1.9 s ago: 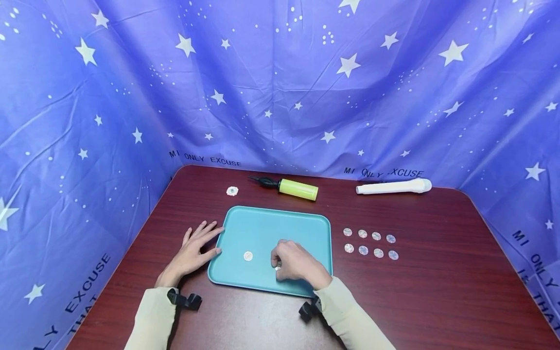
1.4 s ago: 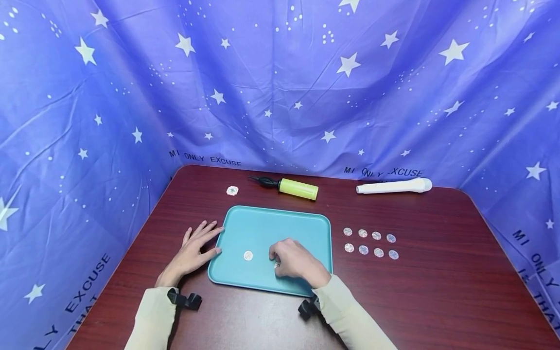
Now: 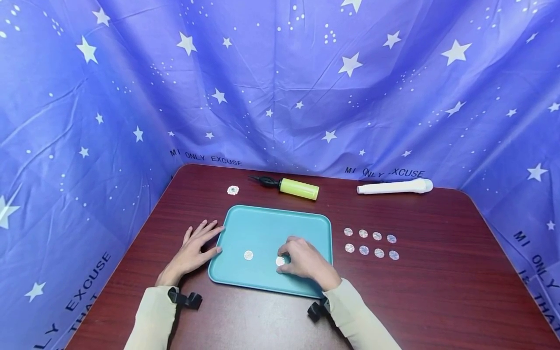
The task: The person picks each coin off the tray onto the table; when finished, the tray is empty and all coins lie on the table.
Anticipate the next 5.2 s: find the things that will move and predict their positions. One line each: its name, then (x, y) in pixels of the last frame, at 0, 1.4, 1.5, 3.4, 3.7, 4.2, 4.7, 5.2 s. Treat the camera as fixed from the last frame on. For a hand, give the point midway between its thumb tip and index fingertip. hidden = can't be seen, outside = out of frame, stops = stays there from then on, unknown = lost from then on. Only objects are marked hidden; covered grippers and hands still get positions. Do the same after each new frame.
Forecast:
silver coin: (280, 262) (283, 260) (284, 260) (392, 237) (403, 238) stops
right hand: (281, 264) (287, 260) (289, 259) (402, 236) (414, 237) (416, 242) (417, 243) (417, 239)

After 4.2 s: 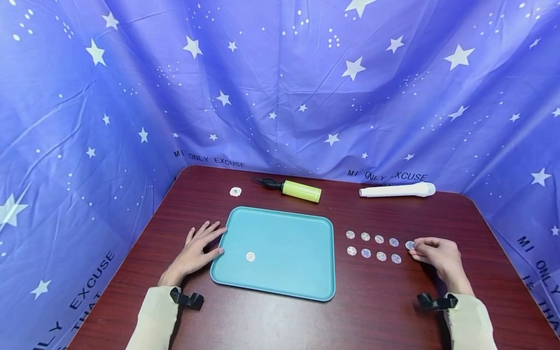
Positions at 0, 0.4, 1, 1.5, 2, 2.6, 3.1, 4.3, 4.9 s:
right hand: (419, 245) (420, 247) (420, 242) (387, 227) (337, 228) (285, 240) (263, 249) (253, 257) (255, 258)

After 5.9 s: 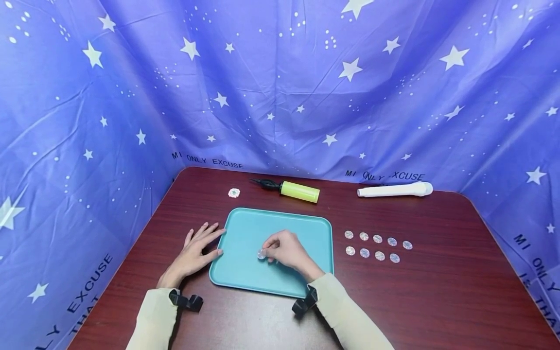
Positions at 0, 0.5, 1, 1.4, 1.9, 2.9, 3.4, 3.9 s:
silver coin: (262, 255) (282, 244) (305, 242) (327, 241) (361, 241) (409, 258) stops
right hand: (265, 254) (288, 243) (311, 242) (334, 240) (368, 241) (418, 259) stops

